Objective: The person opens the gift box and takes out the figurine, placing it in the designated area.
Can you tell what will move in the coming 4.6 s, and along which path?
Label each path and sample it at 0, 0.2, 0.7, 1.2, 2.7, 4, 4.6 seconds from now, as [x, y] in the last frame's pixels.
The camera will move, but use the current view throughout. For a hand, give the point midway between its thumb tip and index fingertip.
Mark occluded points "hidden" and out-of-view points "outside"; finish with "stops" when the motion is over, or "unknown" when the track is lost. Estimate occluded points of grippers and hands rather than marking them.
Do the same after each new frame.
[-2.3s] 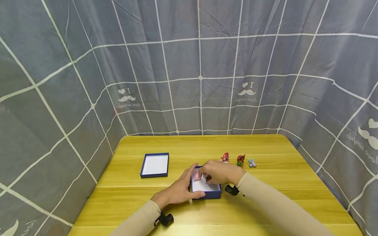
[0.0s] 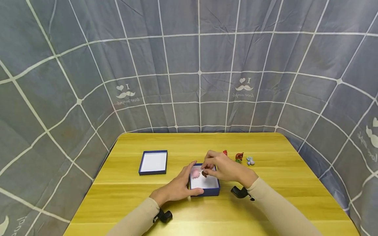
small brown animal figurine: [204, 174] [206, 173] [208, 172] [210, 172] [226, 170] [236, 164] [243, 163]
right hand: [202, 172] [203, 172] [205, 171] [208, 171] [224, 169] [234, 162] [241, 161]

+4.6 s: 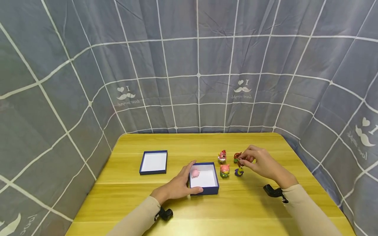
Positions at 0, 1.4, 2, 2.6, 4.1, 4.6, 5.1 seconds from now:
small brown animal figurine: [240, 163] [249, 164] [250, 166] [251, 169] stops
right hand: [239, 161] [247, 162] [248, 164] [249, 166] [250, 168] [250, 165] [247, 162]

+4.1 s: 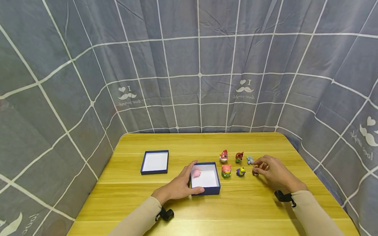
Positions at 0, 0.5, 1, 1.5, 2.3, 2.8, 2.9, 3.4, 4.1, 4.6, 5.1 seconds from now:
right hand: [252, 168] [252, 165] [249, 162] [244, 163] [231, 166] [220, 168] [218, 169] [208, 172] [199, 174] [197, 176] [196, 177]

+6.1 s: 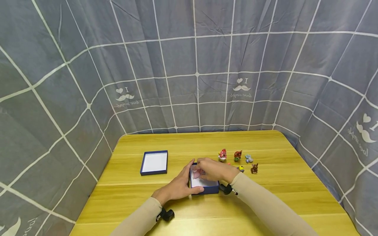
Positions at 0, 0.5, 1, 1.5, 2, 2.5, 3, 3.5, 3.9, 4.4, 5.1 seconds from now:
small round pink figurine: [196, 174] [196, 175] [197, 175] [197, 175] [197, 175] [197, 173] [200, 172] [202, 172] [204, 171] [207, 171] [210, 170]
right hand: [194, 175] [194, 178] [194, 179] [194, 178] [194, 175] [195, 175] [196, 174] [198, 174] [200, 173] [203, 173] [205, 173]

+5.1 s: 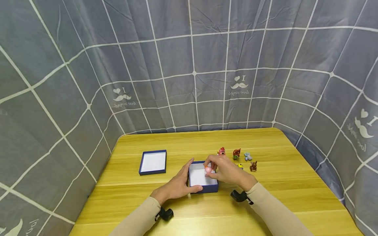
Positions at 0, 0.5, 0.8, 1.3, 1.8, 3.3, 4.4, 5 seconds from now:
small round pink figurine: [208, 169] [210, 169] [211, 168] [214, 169] [221, 169] [228, 178] [227, 184] [226, 184]
right hand: [203, 172] [205, 171] [206, 171] [210, 172] [217, 172] [225, 180] [224, 186] [224, 187]

